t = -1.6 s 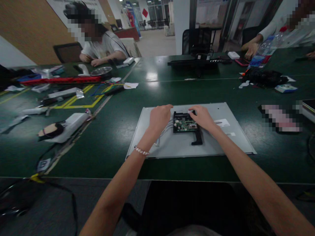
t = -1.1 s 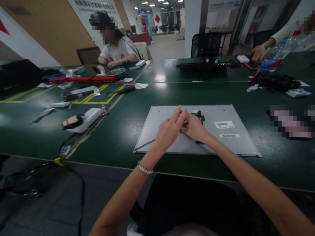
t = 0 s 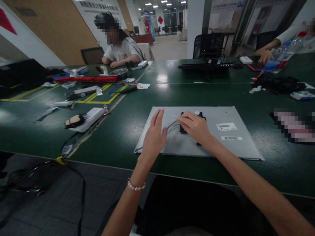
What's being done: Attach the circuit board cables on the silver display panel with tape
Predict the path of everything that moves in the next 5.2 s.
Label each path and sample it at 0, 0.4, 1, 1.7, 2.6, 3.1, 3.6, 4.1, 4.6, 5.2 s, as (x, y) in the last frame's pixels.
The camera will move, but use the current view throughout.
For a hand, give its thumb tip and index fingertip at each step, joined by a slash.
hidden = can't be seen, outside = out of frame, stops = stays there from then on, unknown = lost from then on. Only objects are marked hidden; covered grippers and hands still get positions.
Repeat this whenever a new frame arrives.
silver display panel: (198, 132) (198, 132) (198, 132) (198, 132) (189, 131) (179, 130) (166, 129) (161, 125) (154, 118) (154, 115)
circuit board in black bracket with cables: (194, 120) (194, 120) (194, 120) (194, 120) (194, 120) (194, 120) (194, 120) (194, 120) (194, 120) (152, 106)
long white tape strip: (175, 117) (169, 126) (168, 128) hidden (127, 108) stops
left hand: (165, 128)/(165, 109) (160, 135)/(162, 123) (168, 134)/(172, 134) (170, 131)/(172, 127) (159, 128)/(159, 133) (173, 138)/(175, 141) (186, 151)/(190, 143) (182, 151)/(187, 144) (174, 143)/(179, 136) (159, 113)/(156, 106)
right hand: (181, 122)/(176, 122) (175, 133)/(172, 135) (175, 141)/(173, 140) (214, 141)/(212, 125) (245, 139)/(245, 129) (223, 150)/(224, 136) (199, 158)/(196, 141) (189, 151)/(184, 135) (178, 142)/(175, 127) (175, 139)/(175, 125)

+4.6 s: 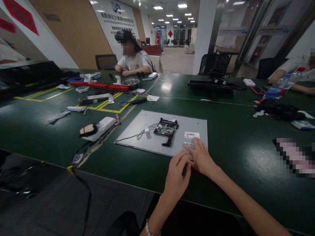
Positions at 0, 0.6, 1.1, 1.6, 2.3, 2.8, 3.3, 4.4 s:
circuit board in black bracket with cables: (166, 129) (164, 121) (161, 120) stops
long white tape strip: (147, 132) (147, 132) (147, 132) hidden hidden hidden hidden (143, 122)
left hand: (187, 164)/(192, 158) (170, 128)/(167, 121) (167, 123)/(164, 119) unknown

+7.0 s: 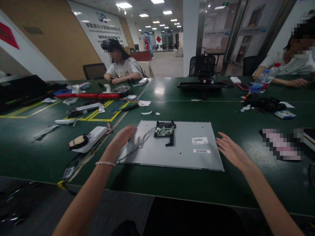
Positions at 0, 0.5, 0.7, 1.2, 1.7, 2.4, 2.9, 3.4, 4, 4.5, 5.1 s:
silver display panel: (173, 144) (173, 144) (173, 144) (173, 144) (192, 145) (194, 148) stops
circuit board in black bracket with cables: (164, 131) (164, 131) (164, 131) (164, 131) (164, 131) (183, 134) (192, 141) (194, 143) (193, 143) stops
left hand: (133, 129)/(134, 127) (135, 129)/(137, 127) (137, 130)/(139, 127) (146, 131)/(147, 128) (162, 140)/(157, 129) (166, 141)/(163, 133) (162, 138)/(161, 132) (159, 138)/(162, 134) (162, 140)/(163, 136) stops
right hand: (221, 139)/(219, 132) (227, 141)/(224, 135) (230, 140)/(226, 135) (245, 139)/(234, 135) (235, 142)/(235, 137) (187, 135)/(184, 125) (198, 148)/(195, 133) (203, 145)/(200, 131) stops

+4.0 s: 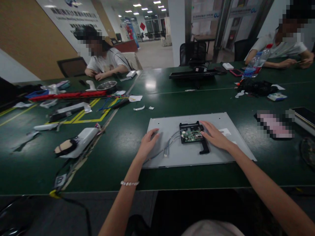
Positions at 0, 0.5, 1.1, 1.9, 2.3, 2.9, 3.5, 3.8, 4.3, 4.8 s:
small white tape piece: (151, 108) (151, 108) (151, 108) (151, 108) (151, 108) (170, 108) (193, 122) stops
left hand: (158, 134)/(159, 130) (158, 134)/(158, 130) (158, 136)/(159, 130) (153, 113)/(154, 110) (153, 108)/(152, 108) (169, 108)/(170, 109) (192, 124)/(191, 125) (192, 124)/(191, 125) (193, 124)/(193, 125) (177, 112)/(179, 109)

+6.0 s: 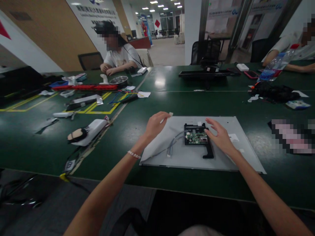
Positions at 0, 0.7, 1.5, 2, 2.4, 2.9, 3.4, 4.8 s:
silver display panel: (199, 142) (199, 142) (199, 142) (199, 142) (199, 142) (199, 142) (177, 140) (162, 135)
long white tape strip: (170, 114) (182, 131) (174, 137) (172, 135) (129, 127) stops
left hand: (167, 118)/(171, 117) (178, 139)/(180, 128) (174, 150)/(179, 142) (177, 147)/(178, 140) (177, 146)/(178, 138) (172, 154)/(175, 148) (165, 167)/(168, 160) (170, 166)/(174, 161)
right hand: (206, 131)/(205, 118) (192, 136)/(187, 135) (182, 147)/(178, 146) (180, 173)/(179, 152) (240, 153)/(239, 138) (238, 151)/(233, 139) (212, 149)/(205, 139) (194, 143)/(190, 133)

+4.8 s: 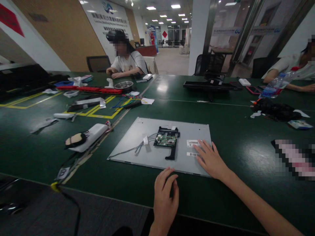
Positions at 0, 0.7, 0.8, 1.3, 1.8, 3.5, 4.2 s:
silver display panel: (166, 146) (156, 141) (155, 141) (155, 141) (155, 141) (174, 145) (195, 151)
left hand: (173, 182)/(178, 177) (174, 183)/(179, 178) (173, 182)/(179, 178) (128, 127)/(128, 124) (117, 131)/(116, 130) unknown

